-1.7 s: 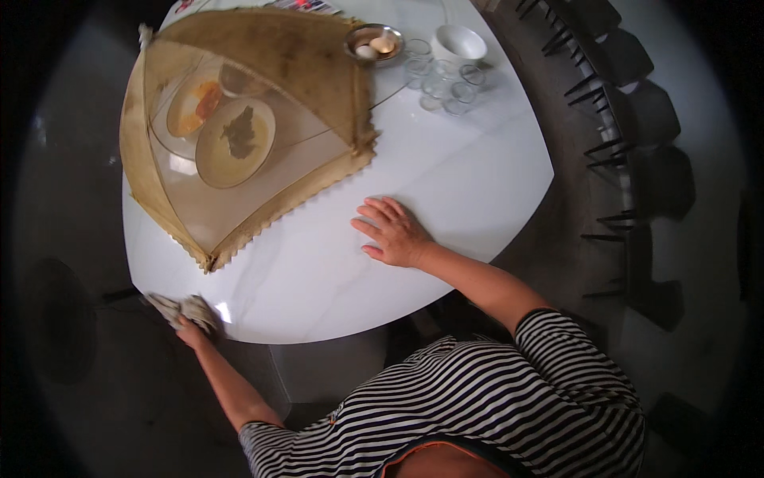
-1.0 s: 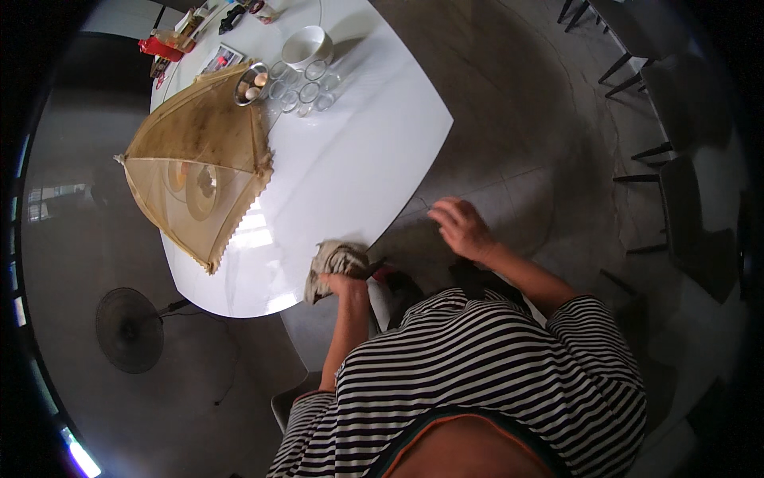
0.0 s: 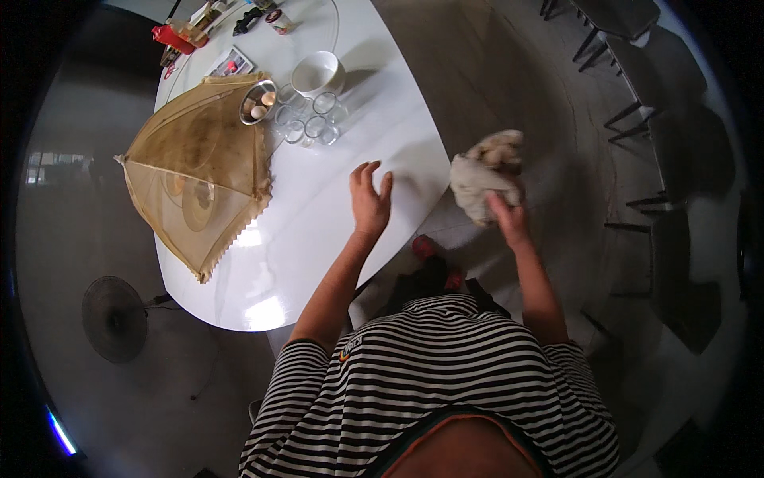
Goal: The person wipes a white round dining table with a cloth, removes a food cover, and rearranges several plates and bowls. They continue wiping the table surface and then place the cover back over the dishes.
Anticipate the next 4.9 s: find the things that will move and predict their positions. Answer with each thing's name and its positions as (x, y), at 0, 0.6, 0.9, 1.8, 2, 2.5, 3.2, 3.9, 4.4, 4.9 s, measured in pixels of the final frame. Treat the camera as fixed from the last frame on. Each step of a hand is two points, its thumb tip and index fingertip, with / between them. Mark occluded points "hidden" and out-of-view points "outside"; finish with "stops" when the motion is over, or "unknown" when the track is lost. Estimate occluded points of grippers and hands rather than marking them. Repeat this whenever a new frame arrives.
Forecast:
beige wiping cloth: (487, 174) (432, 151) (404, 98) (363, 15) (357, 7) outside outside outside outside (322, 14)
left hand: (397, 179)/(382, 162) (387, 201)/(370, 176) (380, 212)/(366, 185) (392, 216)/(372, 197) (390, 225)/(371, 198) (379, 240)/(372, 251) (418, 141)/(405, 168) (405, 109)/(378, 129) (397, 101)/(376, 121) (392, 111)/(372, 121)
right hand: (485, 196)/(489, 172) (437, 164)/(447, 127) (405, 107)/(416, 76) (361, 16)/(372, 2) (354, 7)/outside outside outside outside outside (336, 16)/(315, 11)

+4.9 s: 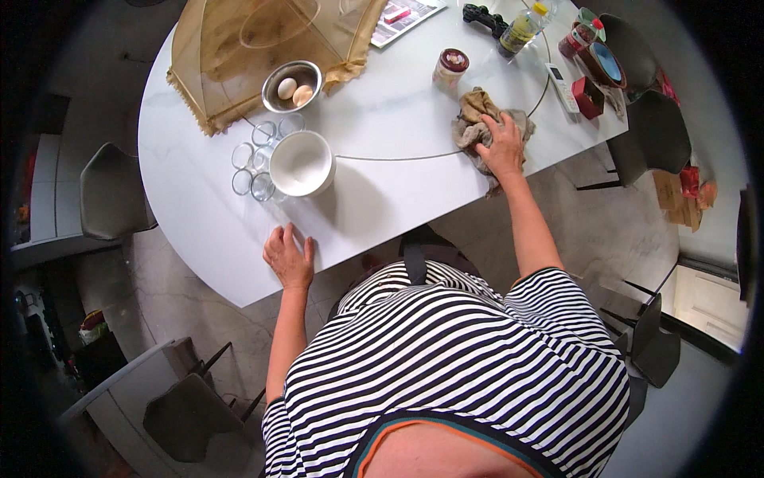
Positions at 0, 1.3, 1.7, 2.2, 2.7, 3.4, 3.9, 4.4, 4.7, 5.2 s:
beige wiping cloth: (483, 124) (430, 115) (377, 123) (371, 192) (272, 235) (272, 255) (203, 211) (188, 140) (204, 150) (192, 187)
left hand: (309, 240)/(289, 224) (310, 244)/(292, 228) (308, 239)/(293, 225) (302, 238)/(287, 226) (280, 305)/(266, 301) (307, 342)/(301, 339) (269, 350)/(265, 345) (244, 362)/(242, 357) (214, 345)/(215, 342) (192, 314)/(195, 311)
right hand: (481, 143)/(488, 115) (431, 139)/(422, 116) (381, 150)/(356, 140) (383, 236)/(361, 233) (259, 264)/(252, 261) (293, 275)/(272, 270) (204, 211)/(191, 207) (196, 140)/(187, 132) (213, 159)/(206, 145) (195, 194)/(183, 179)

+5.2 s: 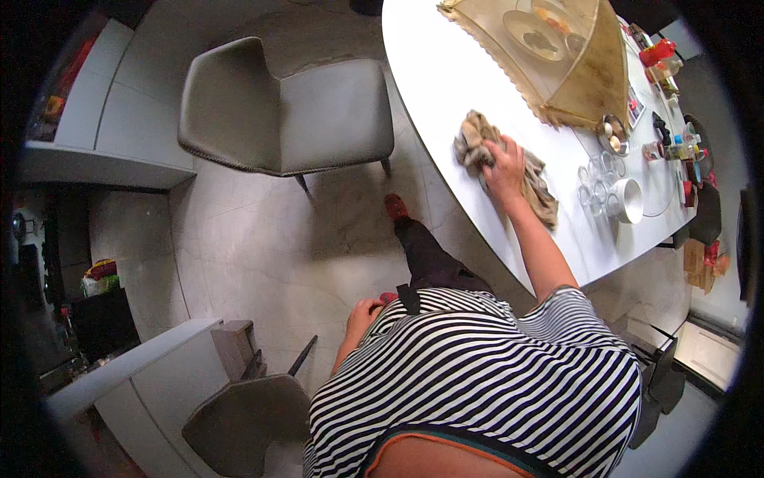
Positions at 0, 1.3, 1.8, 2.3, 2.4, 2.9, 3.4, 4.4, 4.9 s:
beige wiping cloth: (495, 158) (488, 219) (494, 180) (543, 155) (544, 150) (519, 236) (497, 228) (574, 314) (546, 346)
left hand: (379, 308)/(378, 304) (332, 264)/(333, 261) (329, 264)/(331, 260) (351, 243)/(353, 238) (354, 239)/(355, 234) (365, 205)/(368, 201) (427, 182)/(432, 180) (550, 273)/(553, 275) (556, 279)/(558, 282)
right hand: (486, 165)/(485, 142) (479, 249)/(479, 228) (490, 199)/(510, 177) (540, 143)/(559, 139) (538, 145)/(557, 140) (507, 246)/(529, 233) (483, 245)/(502, 234) (570, 323)/(578, 319) (479, 402)/(482, 407)

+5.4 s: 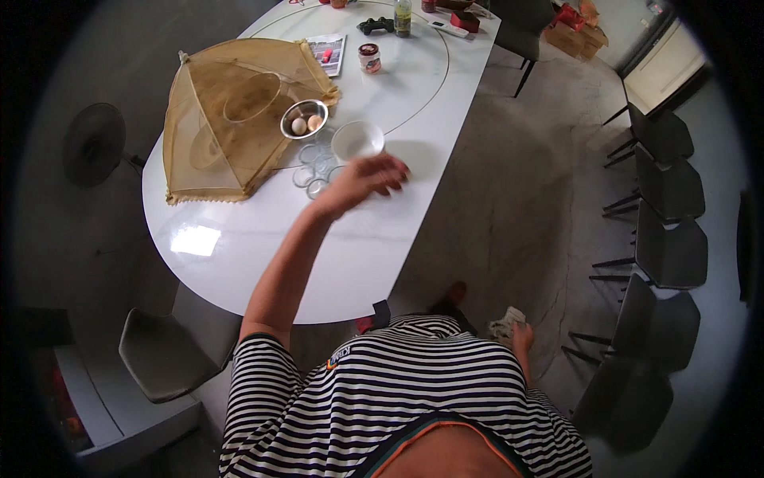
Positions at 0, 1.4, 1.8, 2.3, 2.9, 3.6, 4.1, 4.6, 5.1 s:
beige wiping cloth: (506, 326) (496, 38) (439, 34) (421, 54) stops
small jar with dark red lid: (369, 57) (369, 57) (369, 57) (369, 57) (361, 57) (346, 101) stops
yellow-capped bottle: (402, 17) (402, 17) (402, 17) (402, 17) (399, 21) (376, 74) (371, 70) stops
black game controller: (376, 25) (376, 25) (376, 25) (376, 25) (376, 25) (376, 25) (376, 25) (359, 37) (333, 100)
left hand: (392, 178)/(399, 174) (470, 46)/(489, 58) (422, 29)/(417, 28) (419, 90)/(406, 94) (372, 68)/(343, 68) (353, 116)/(324, 127) (389, 137)/(378, 135) (391, 140)/(385, 134) (390, 140)/(385, 134)
right hand: (512, 323)/(522, 322) (513, 46)/(513, 32) (480, 35)/(480, 26) (428, 25)/(422, 11) (397, 28)/(397, 16) (386, 86)/(365, 68) (372, 58)/(356, 36) (369, 41)/(359, 28) (348, 101)/(330, 94)

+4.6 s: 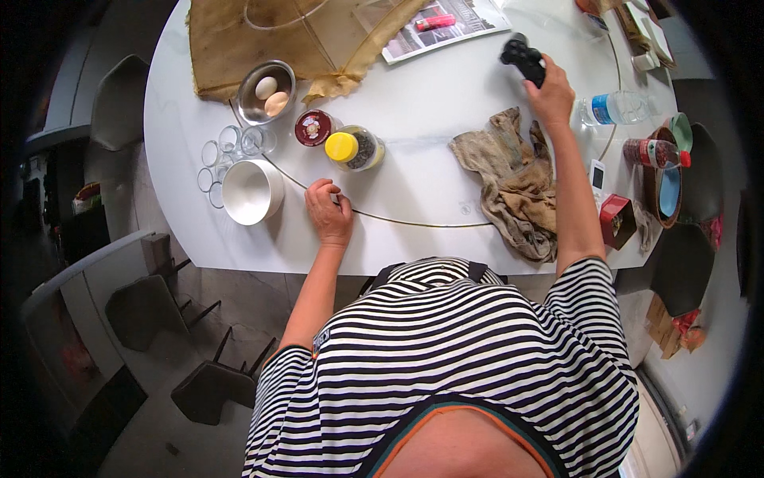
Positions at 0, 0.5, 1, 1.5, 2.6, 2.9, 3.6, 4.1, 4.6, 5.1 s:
beige wiping cloth: (513, 182) (513, 182) (513, 182) (513, 182) (513, 182) (513, 182) (513, 182) (503, 162) (528, 72) (540, 98)
black game controller: (524, 60) (344, 95) (357, 94) stops
clear water bottle with blue label: (617, 109) (617, 109) (617, 109) (609, 108) (350, 223) (301, 261) (277, 241) stops
left hand: (338, 196)/(334, 188) (337, 195)/(334, 188) (335, 194)/(331, 189) (335, 190)/(332, 185) (346, 186)/(340, 180) (359, 192)/(349, 182) (366, 198)/(358, 173) (379, 198)/(346, 169) (375, 197)/(335, 174) (374, 199)/(337, 175)
right hand: (526, 79)/(542, 53) (363, 110)/(350, 83) (578, 88)/(626, 92) (597, 95)/(638, 105) (354, 236)/(331, 204) (310, 271)/(268, 250) (323, 261)/(293, 218) (497, 184)/(491, 163) (523, 70)/(521, 55) (516, 111)/(523, 89)

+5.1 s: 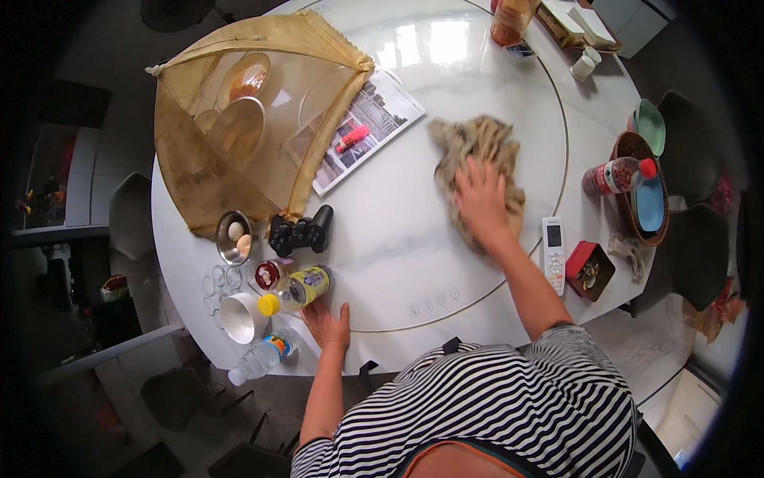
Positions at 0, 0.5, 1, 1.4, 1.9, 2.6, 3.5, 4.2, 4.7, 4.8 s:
beige wiping cloth: (477, 173) (445, 69) (443, 39) (457, 72) (456, 201) (512, 123) (459, 64) (448, 226) (473, 294) (488, 294)
left hand: (348, 306)/(312, 291) (353, 319)/(323, 304) (348, 329)/(317, 319) (347, 317)/(311, 302) (346, 300)/(310, 285) (342, 315)/(307, 302) (345, 313)/(311, 299) (346, 289)/(311, 275) stops
right hand: (457, 195)/(459, 170) (431, 56)/(425, 46) (433, 21)/(438, 19) (443, 74)/(446, 55) (431, 219)/(442, 190) (494, 107)/(492, 100) (447, 69)/(455, 48) (423, 270)/(430, 240) (488, 321)/(482, 310) (499, 318)/(497, 305)

